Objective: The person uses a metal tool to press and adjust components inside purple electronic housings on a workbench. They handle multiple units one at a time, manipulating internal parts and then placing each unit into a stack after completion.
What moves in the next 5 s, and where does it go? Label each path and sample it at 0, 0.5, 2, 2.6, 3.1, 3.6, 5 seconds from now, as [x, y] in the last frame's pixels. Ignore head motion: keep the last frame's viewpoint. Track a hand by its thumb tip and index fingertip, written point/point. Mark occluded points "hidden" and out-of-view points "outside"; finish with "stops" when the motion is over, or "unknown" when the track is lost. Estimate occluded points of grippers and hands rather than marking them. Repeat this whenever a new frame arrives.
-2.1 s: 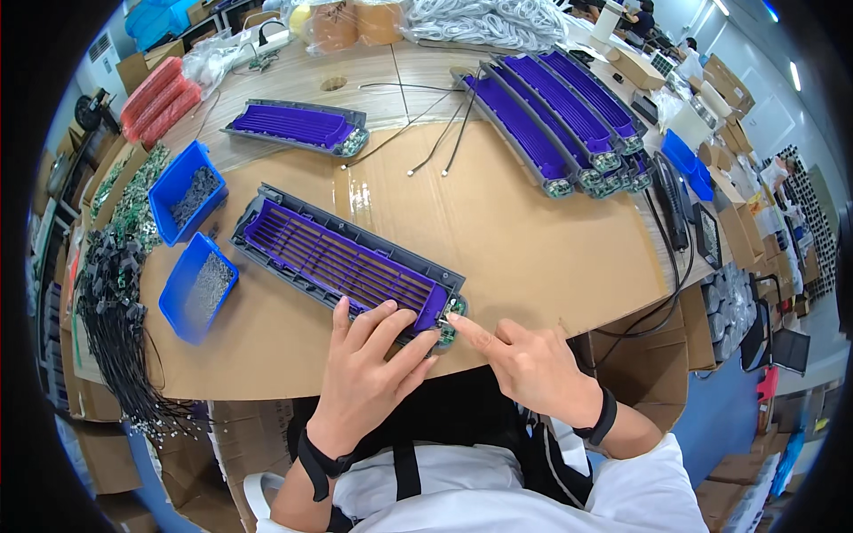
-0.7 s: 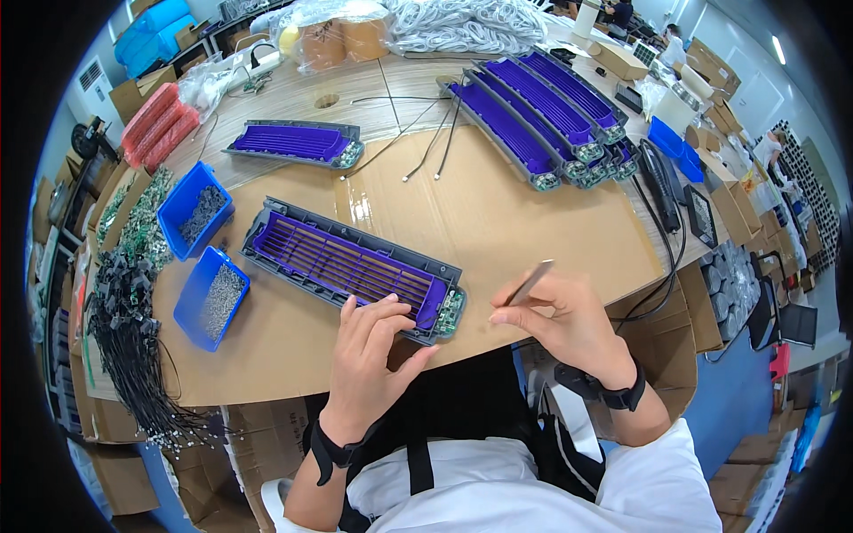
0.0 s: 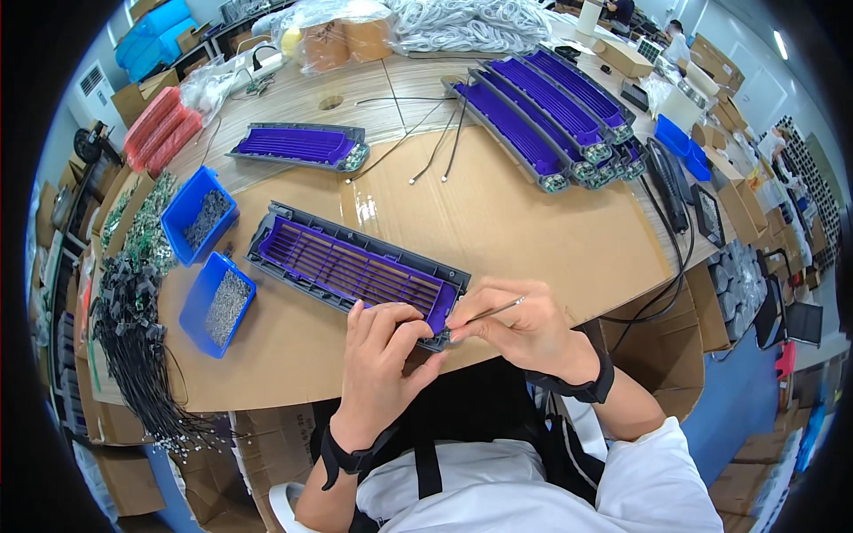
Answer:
metal tweezers: [490, 312] [452, 291] [463, 290] [458, 281] [424, 297] [413, 264] [344, 145]
purple and gray housing: [359, 273] [362, 271] [353, 272] [357, 274] [354, 269] [337, 264] [306, 116]
left hand: [437, 355]/[426, 335] [439, 358]/[429, 337] [443, 353]/[430, 337] [440, 350]/[430, 333] [446, 352]/[432, 333] [434, 371]/[427, 337] [368, 358]/[360, 337]
right hand: [462, 325]/[453, 329] [441, 316]/[438, 312] [445, 318]/[439, 315] [471, 313]/[474, 303] [451, 314]/[451, 312] [426, 271]/[436, 250] [361, 136]/[356, 119]

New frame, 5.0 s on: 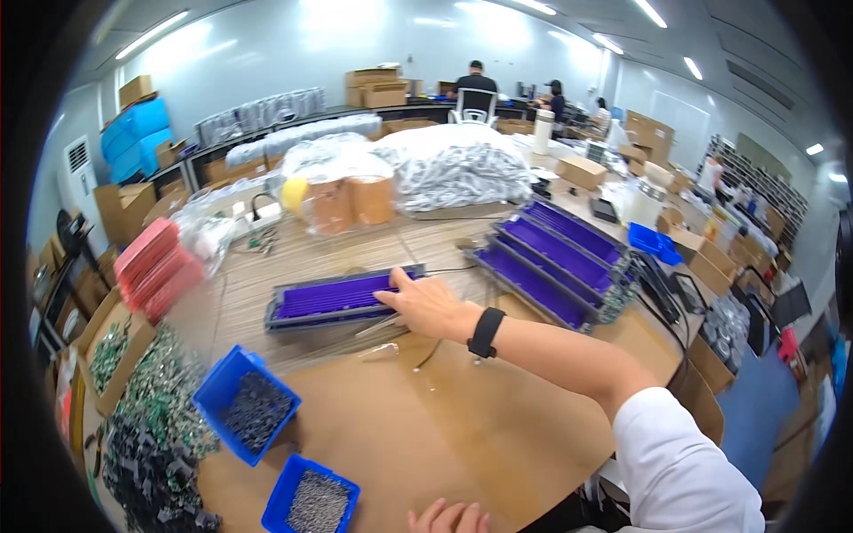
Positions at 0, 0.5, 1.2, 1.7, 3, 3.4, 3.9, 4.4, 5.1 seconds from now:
metal tweezers: [386, 324] [542, 298] [527, 319] [589, 338] [553, 361] [583, 472] [531, 525] [540, 525] [509, 500]
purple and gray housing: [530, 286] [530, 286] [520, 284] [545, 308] [560, 333] [554, 433] [553, 455] [549, 462] [545, 459]
left hand: [484, 517]/[479, 504] [479, 514]/[475, 506] [467, 512]/[464, 506] [468, 511]/[465, 507] [472, 509]/[469, 506] [496, 513]/[464, 484] [519, 520]/[496, 485] [521, 522]/[506, 508] [518, 524]/[509, 512]
right hand: [403, 313]/[395, 296] [547, 301]/[559, 283] [546, 317]/[552, 298] [601, 338]/[605, 322] [581, 357]/[567, 350] [594, 447]/[577, 448] [546, 507]/[539, 503] [542, 509]/[531, 510] [536, 497]/[525, 496]

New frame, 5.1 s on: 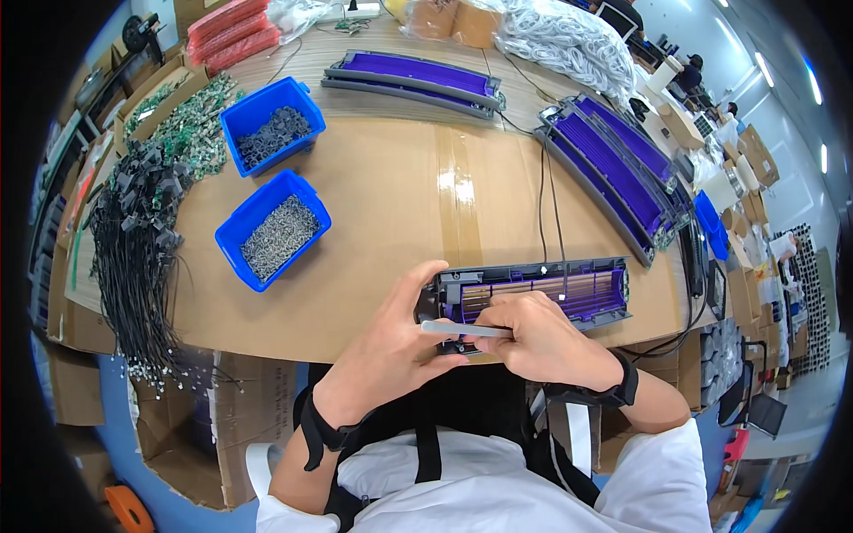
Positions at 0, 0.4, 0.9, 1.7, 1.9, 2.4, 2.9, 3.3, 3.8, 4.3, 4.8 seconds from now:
metal tweezers: [467, 329] [473, 386] [487, 385] [501, 371] [480, 379] [511, 353] [534, 358] [526, 367] [530, 365] [548, 375] [560, 372]
purple and gray housing: [525, 301] [531, 301] [529, 302] [509, 313] [497, 302] [496, 292] [489, 291] [482, 292] [484, 290] [481, 288] [479, 284]
left hand: [460, 362]/[460, 338] [453, 365]/[450, 343] [453, 359]/[452, 342] [413, 361]/[428, 343] [389, 340]/[407, 324] [442, 343]/[467, 323] [432, 337]/[460, 320] [413, 333]/[443, 320] [483, 350]/[511, 334] [483, 347]/[518, 334] [473, 342]/[512, 331]
right hand: [494, 342]/[484, 335] [493, 352]/[479, 342] [520, 349]/[505, 344] [533, 341]/[505, 336] [510, 346]/[484, 333] [544, 334]/[515, 326] [563, 334]/[537, 329] [555, 342]/[529, 338] [563, 343]/[542, 334] [576, 350]/[555, 342] [592, 352]/[572, 343]

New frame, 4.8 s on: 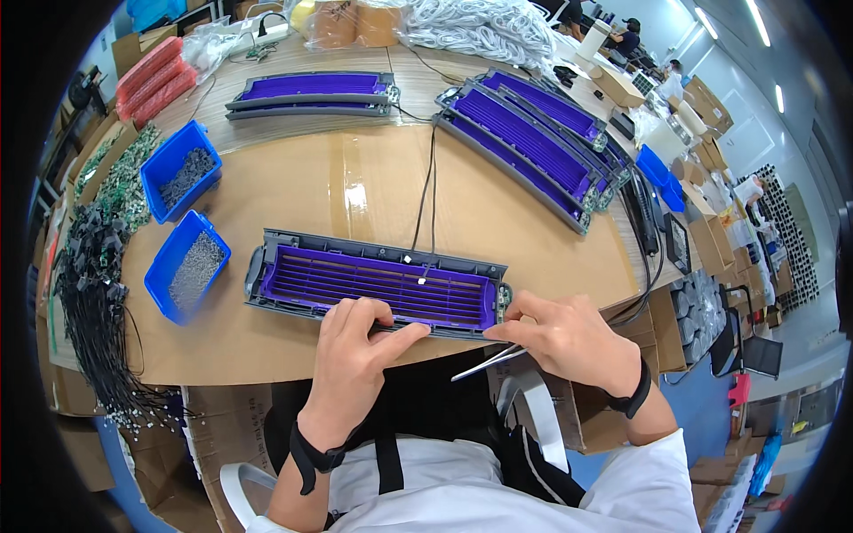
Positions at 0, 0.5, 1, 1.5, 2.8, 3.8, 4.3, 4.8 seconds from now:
metal tweezers: [488, 364] [472, 354] [492, 298] [499, 272] [467, 312] [470, 316] [456, 322] [481, 323]
purple and gray housing: [378, 285] [365, 276] [363, 275] [365, 269] [370, 257] [369, 257] [369, 258] [378, 257]
left hand: [386, 345]/[420, 328] [361, 329]/[389, 318] [461, 353]/[453, 337] [459, 355]/[446, 342] [443, 359]/[438, 343] [439, 358]/[445, 340] stops
right hand: [522, 336]/[494, 330] [498, 333]/[476, 326] [486, 341]/[489, 340] [472, 325]/[470, 327] [458, 329]/[457, 320] [463, 328]/[459, 319] [468, 327]/[456, 318] [499, 341]/[488, 316]

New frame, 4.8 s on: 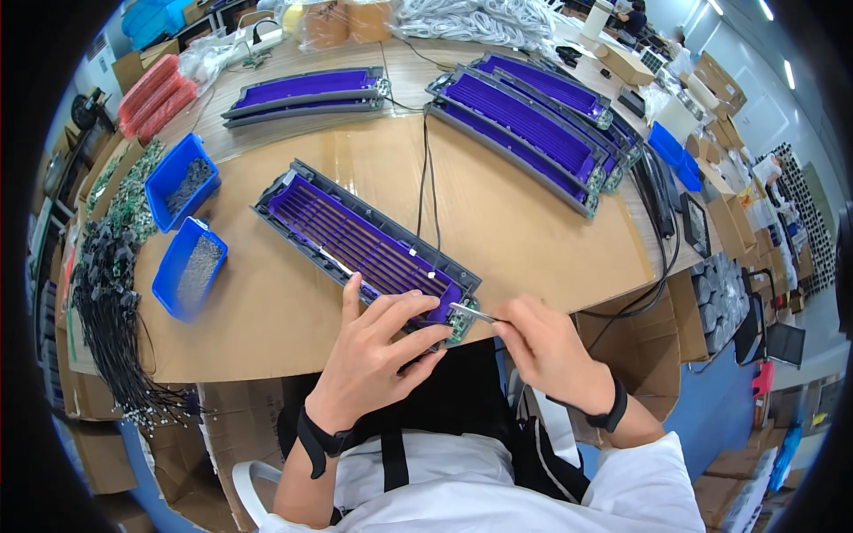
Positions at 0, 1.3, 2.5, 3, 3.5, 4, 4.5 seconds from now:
metal tweezers: [477, 314] [455, 320] [454, 326] [462, 315] stops
right hand: [498, 333]/[483, 307] [500, 349]/[465, 311] [490, 362]/[468, 321] [502, 344]/[475, 311] [499, 350]/[470, 311] [499, 355]/[473, 312] [501, 348]/[477, 309]

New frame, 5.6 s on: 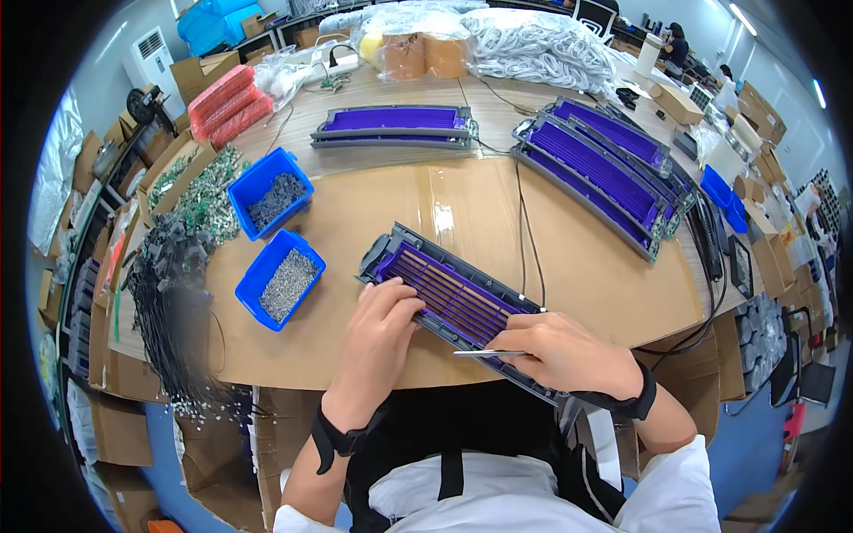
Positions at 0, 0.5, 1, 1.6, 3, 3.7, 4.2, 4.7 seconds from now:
metal tweezers: [490, 353] [517, 356] [517, 347] [523, 362] [537, 362] [538, 345] [554, 339] [610, 297]
purple and gray housing: [464, 306] [469, 314] [469, 313] [476, 310] [478, 309] [463, 296] [458, 292] [449, 282]
left hand: [412, 326]/[421, 302] [424, 337]/[428, 326] [430, 343]/[433, 329] [447, 350]/[447, 341] [481, 358]/[480, 345] [499, 354]/[504, 341] [482, 351]/[505, 341] [519, 366]/[506, 333]
right hand: [510, 356]/[492, 348] [537, 359]/[512, 351] [538, 355]/[515, 347] [541, 365]/[522, 356] [552, 365]/[541, 359] [545, 355]/[536, 341] [555, 338]/[550, 335] [584, 316]/[584, 310]

